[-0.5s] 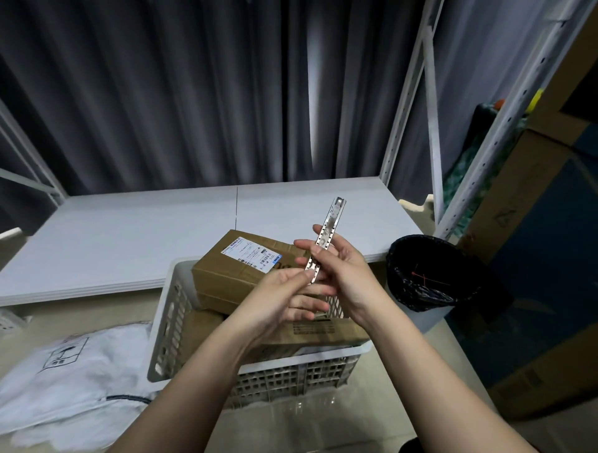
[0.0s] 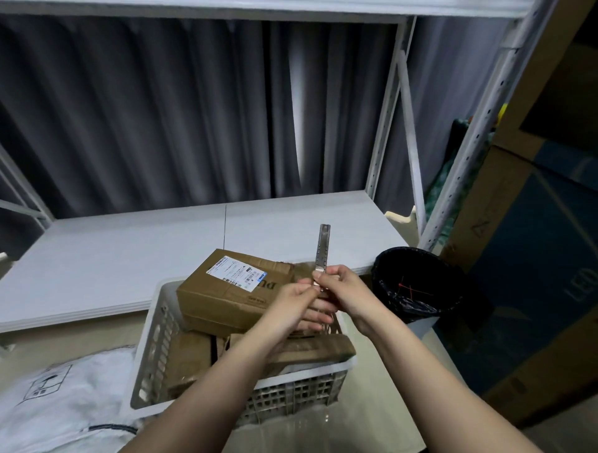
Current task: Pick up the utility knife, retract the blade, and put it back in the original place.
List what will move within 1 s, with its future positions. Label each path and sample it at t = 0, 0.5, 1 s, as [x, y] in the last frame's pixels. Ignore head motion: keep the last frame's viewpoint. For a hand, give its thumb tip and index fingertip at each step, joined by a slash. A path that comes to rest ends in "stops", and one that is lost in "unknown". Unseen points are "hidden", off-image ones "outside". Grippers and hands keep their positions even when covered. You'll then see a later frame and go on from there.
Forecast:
silver metal utility knife: [321, 256] [354, 254] [342, 258]
left hand: [319, 284]/[331, 295] [355, 264]/[353, 275] [342, 277]/[339, 265]
right hand: [313, 273]/[319, 272] [356, 262]/[354, 264] [344, 269]/[345, 268]

